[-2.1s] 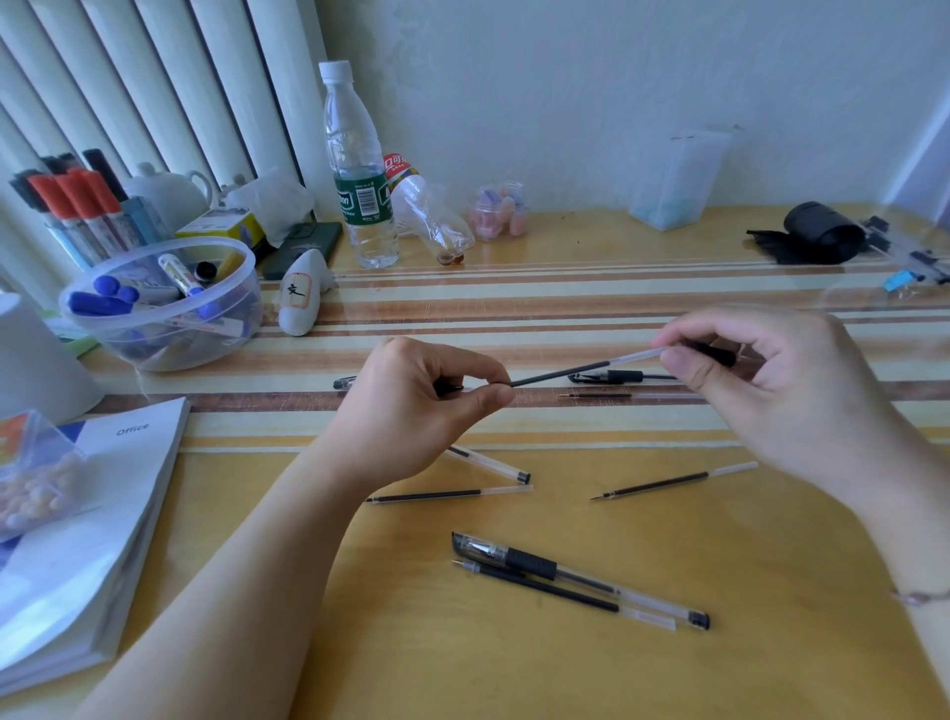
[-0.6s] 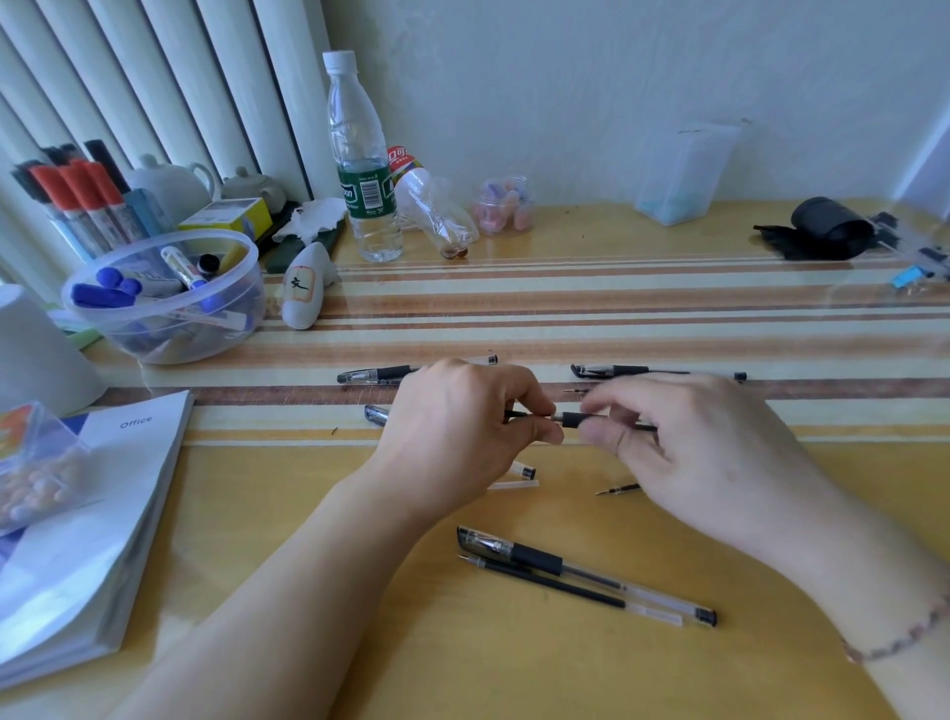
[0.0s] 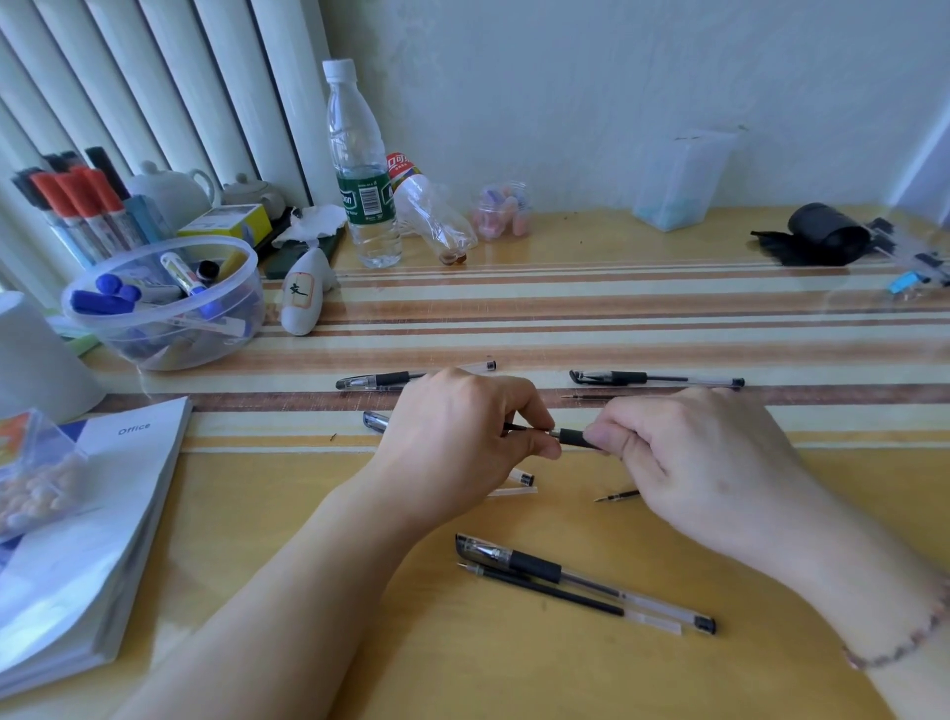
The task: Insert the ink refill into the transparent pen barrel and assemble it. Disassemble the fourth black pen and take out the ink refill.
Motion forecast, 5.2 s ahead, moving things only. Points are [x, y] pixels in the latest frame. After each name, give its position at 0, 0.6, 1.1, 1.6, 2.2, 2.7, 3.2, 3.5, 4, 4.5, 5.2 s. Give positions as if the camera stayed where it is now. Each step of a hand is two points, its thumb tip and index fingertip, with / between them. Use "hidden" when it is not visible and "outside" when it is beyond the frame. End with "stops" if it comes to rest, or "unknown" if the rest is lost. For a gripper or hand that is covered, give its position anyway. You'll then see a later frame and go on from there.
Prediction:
black gel pen with clear barrel: [597, 441] [599, 442] [635, 386] [633, 387] [624, 412] [651, 437] [647, 450] stops
black gel pen with clear barrel: [413, 376] [413, 376] [413, 376] [413, 376] [413, 376] [413, 376] [405, 377] [391, 352] [402, 337] [458, 353] [468, 354]
left hand: [571, 439]/[549, 425] [566, 446]/[544, 437] [529, 408]/[538, 400] [545, 409]/[553, 401] [557, 423]/[572, 409] [447, 356]/[449, 328] [387, 367]/[393, 367] [371, 342]/[388, 347] [438, 335]/[430, 369] [466, 354]/[461, 368] [455, 337]/[454, 387]
right hand: [592, 426]/[610, 463] [588, 448]/[594, 459] [624, 400]/[615, 379] [626, 404]/[613, 383] [612, 424]/[600, 410] [638, 440]/[621, 428] [636, 383]/[623, 369] [601, 362]/[594, 358] [472, 347]/[477, 333] [517, 349]/[509, 363] [507, 359]/[517, 361]

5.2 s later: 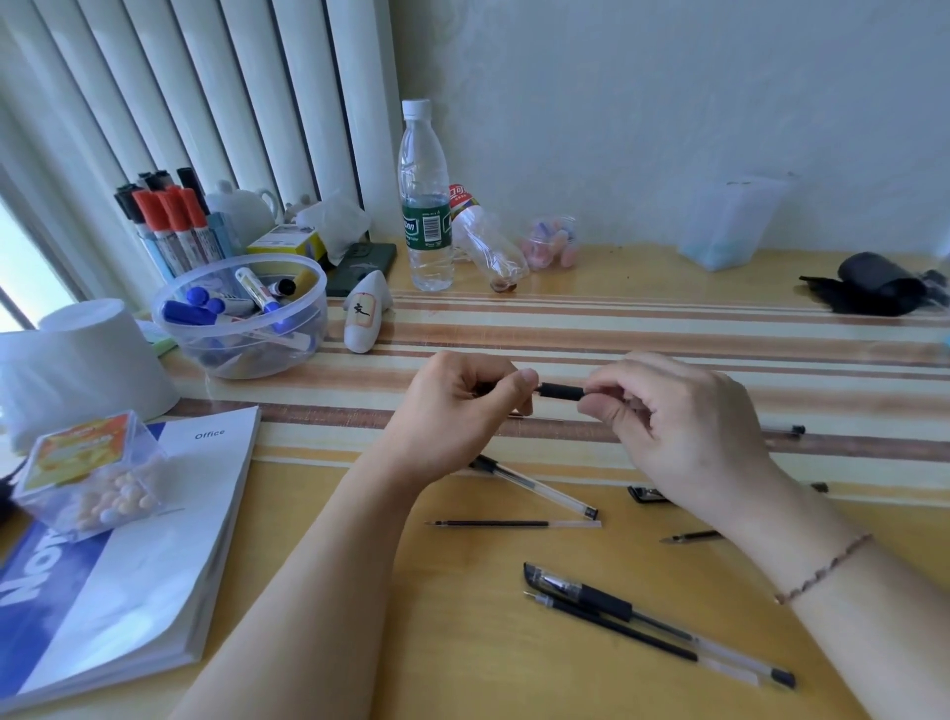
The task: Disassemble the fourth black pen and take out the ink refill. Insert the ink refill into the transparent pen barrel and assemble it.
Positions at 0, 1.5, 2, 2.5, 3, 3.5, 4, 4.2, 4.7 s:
black gel pen with clear barrel: [576, 393] [656, 382] [647, 392] [584, 414] [638, 378] [633, 387] [668, 366] [682, 327] [624, 371]
black ink refill: hidden [551, 372] [576, 402] [533, 431] stops
black ink refill: [505, 416] [505, 416] [500, 416] [488, 353] [531, 364] [536, 384] [610, 319] [671, 287] [567, 353]
left hand: [529, 369]/[524, 417] [490, 353]/[488, 385] [466, 396]/[469, 395] [428, 350]/[443, 356] [469, 352]/[479, 362] [469, 371]/[480, 381] [510, 327]/[510, 334] [530, 336]/[526, 355] [550, 368]/[552, 351]
right hand: [581, 394]/[587, 396] [607, 375]/[591, 361] [609, 395]/[610, 390] [553, 415]/[553, 409] [611, 370]/[597, 374] [601, 388]/[589, 380] [633, 354]/[623, 353] [662, 326]/[644, 322] [601, 373]/[577, 345]

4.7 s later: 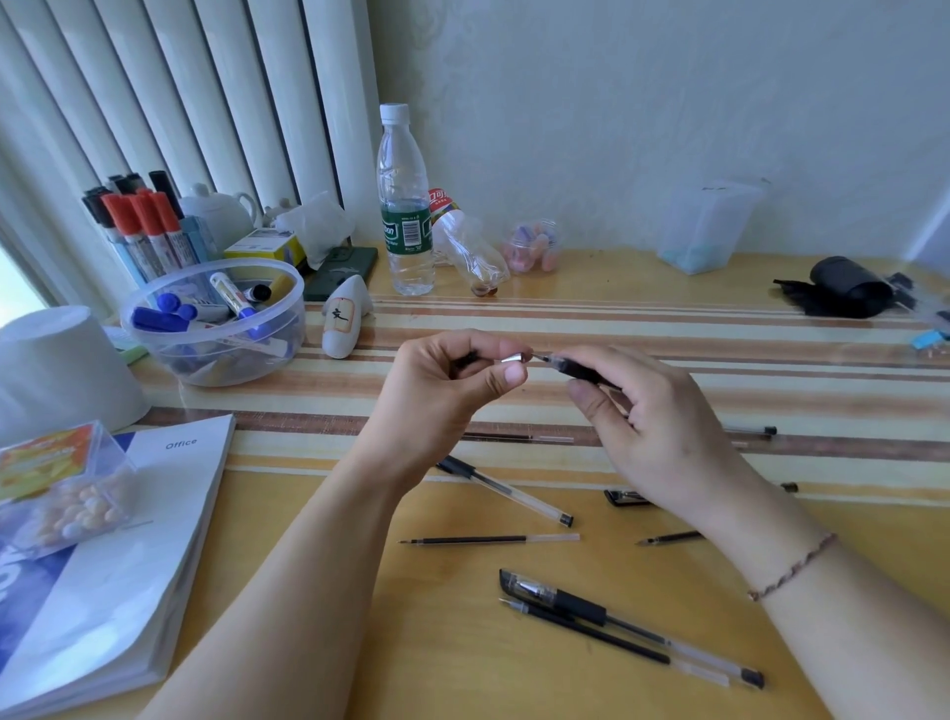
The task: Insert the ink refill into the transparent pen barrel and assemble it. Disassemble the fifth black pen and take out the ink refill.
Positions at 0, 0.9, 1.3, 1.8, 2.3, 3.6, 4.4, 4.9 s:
black gel pen with clear barrel: [594, 377] [589, 405] [586, 402] [562, 399] [591, 387] [470, 382] [529, 415] [529, 415]
black gel pen with clear barrel: [745, 432] [745, 432] [745, 432] [745, 432] [745, 432] [745, 432] [651, 397] [586, 417]
left hand: [524, 374]/[526, 357] [542, 400]/[541, 392] [538, 400]/[537, 390] [534, 395]/[534, 396] [506, 381]/[521, 357] [451, 379]/[467, 377] [520, 376]/[516, 351] [580, 425]/[572, 408]
right hand: [575, 378]/[552, 350] [553, 403]/[563, 393] [557, 406]/[571, 398] [574, 393]/[569, 411] [581, 392]/[574, 376] [653, 356]/[650, 340] [649, 386]/[645, 399] [578, 408]/[602, 453]

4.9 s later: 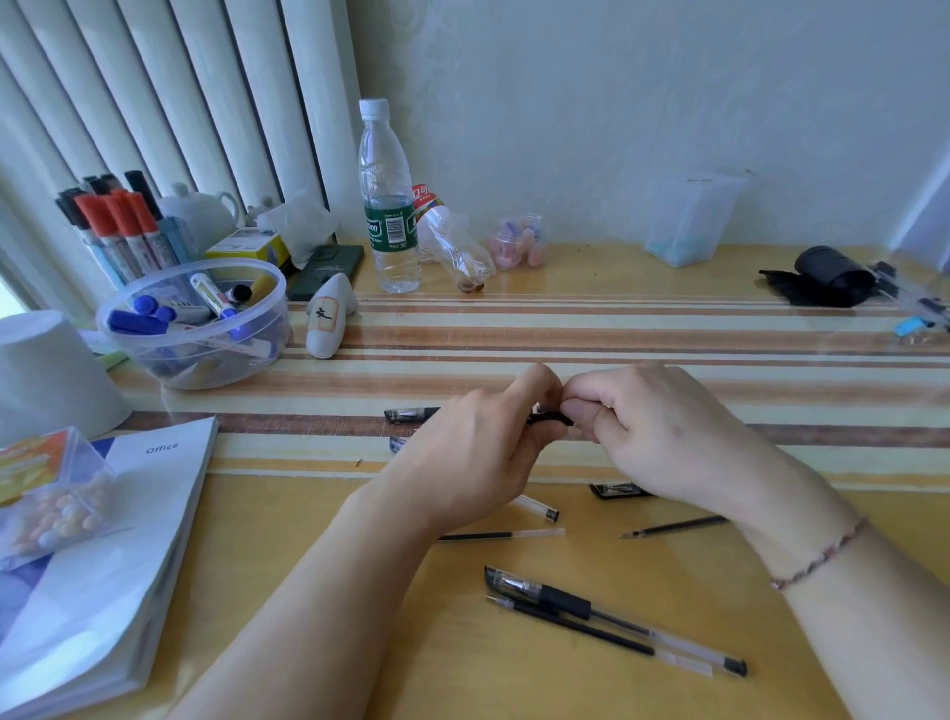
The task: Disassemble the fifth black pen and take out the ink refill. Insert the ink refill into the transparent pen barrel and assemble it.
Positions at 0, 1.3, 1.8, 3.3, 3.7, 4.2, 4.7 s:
black gel pen with clear barrel: [564, 411] [562, 403] [543, 392] [633, 358] [623, 387] [687, 387] [654, 406]
black ink refill: hidden hidden hidden [512, 345] [565, 385] [640, 416] [633, 403]
left hand: [563, 420]/[555, 403] [522, 395]/[518, 413] [509, 380]/[487, 416] [443, 333]/[447, 368] [510, 364]/[504, 398] [493, 361]/[485, 392] [523, 404]/[513, 400]
right hand: [561, 402]/[585, 447] [571, 389]/[548, 384] [560, 382]/[542, 366] [627, 364]/[623, 331] [598, 389]/[592, 387] [654, 412]/[664, 405] [629, 422]/[641, 421]

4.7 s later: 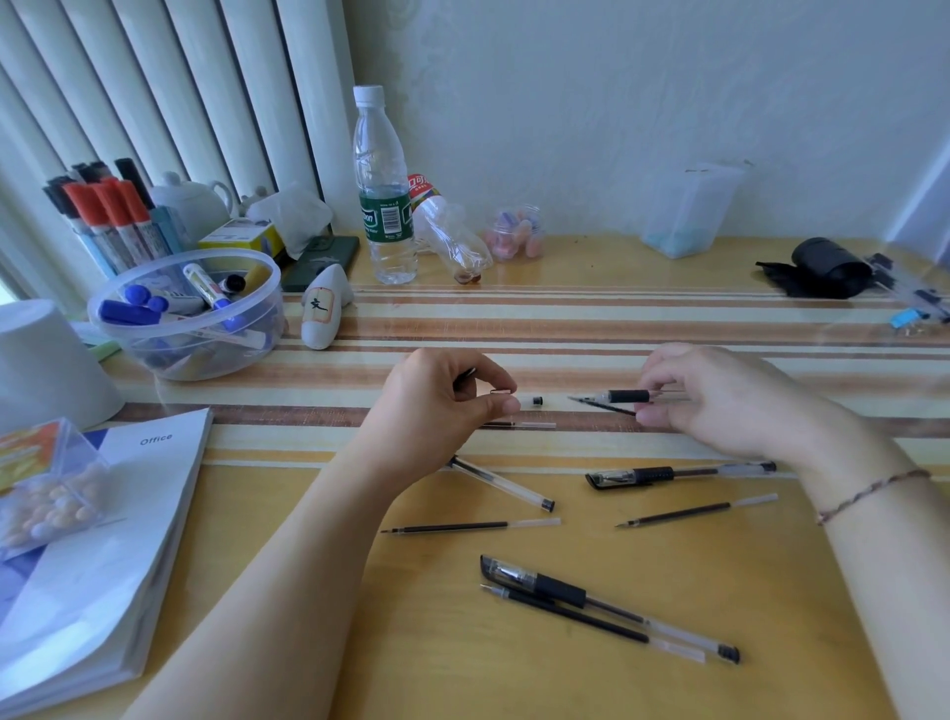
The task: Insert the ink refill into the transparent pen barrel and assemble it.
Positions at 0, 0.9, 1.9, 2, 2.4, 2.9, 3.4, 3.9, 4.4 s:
black gel pen with clear barrel: [650, 396] [610, 401] [635, 343] [635, 343] [638, 337] [641, 338] [660, 355] [684, 330] [664, 338]
black ink refill: [620, 410] [547, 403] [537, 342] [535, 342] [538, 350] [538, 347] [535, 378] [538, 360] [547, 354]
left hand: [519, 395]/[509, 390] [536, 396]/[527, 404] [477, 350]/[474, 357] [477, 350]/[474, 357] [479, 354]/[473, 363] [476, 356]/[472, 365] [485, 379]/[476, 390] [487, 371]/[483, 381] [489, 366]/[485, 376]
right hand: [625, 412]/[637, 412] [582, 407]/[580, 409] [628, 350]/[609, 340] [632, 348]/[610, 340] [640, 346]/[613, 340] [641, 346]/[615, 340] [645, 356]/[610, 363] [648, 308]/[630, 315] [625, 326]/[607, 333]

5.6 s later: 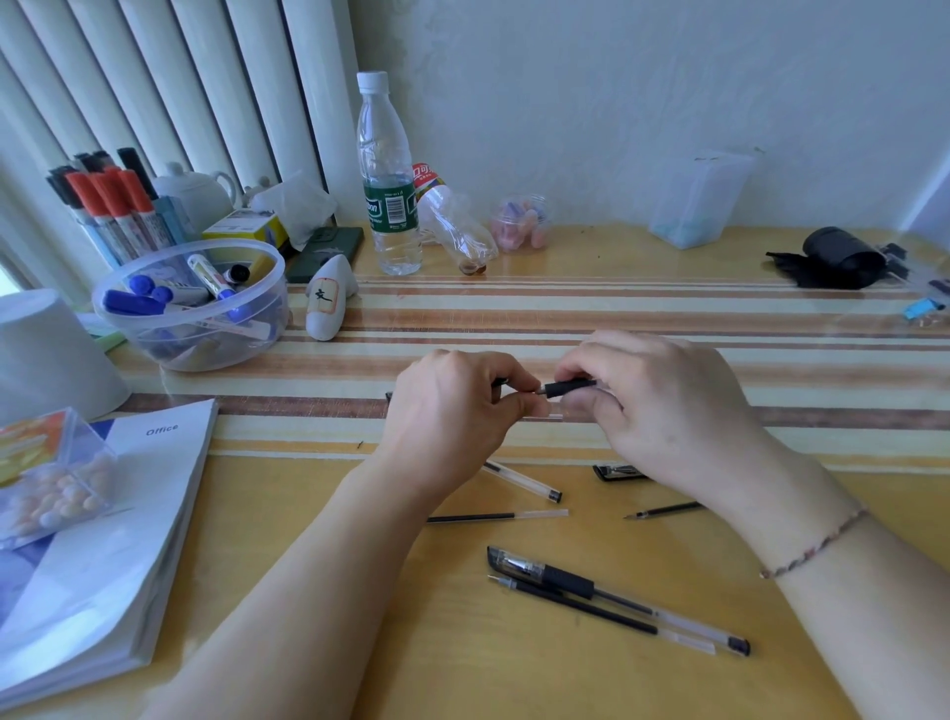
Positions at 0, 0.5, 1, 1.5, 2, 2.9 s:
black gel pen with clear barrel: [585, 384] [583, 389] [581, 384] [601, 365] [595, 363] [634, 370]
left hand: [552, 395]/[536, 391] [544, 394]/[526, 388] [538, 387]/[527, 385] [506, 373]/[528, 336] [505, 382]/[550, 349] [560, 393]/[553, 306]
right hand: [567, 387]/[564, 383] [559, 393]/[566, 386] [562, 403]/[572, 388] [586, 371]/[591, 368] [583, 376]/[586, 361] [613, 370]/[613, 365]

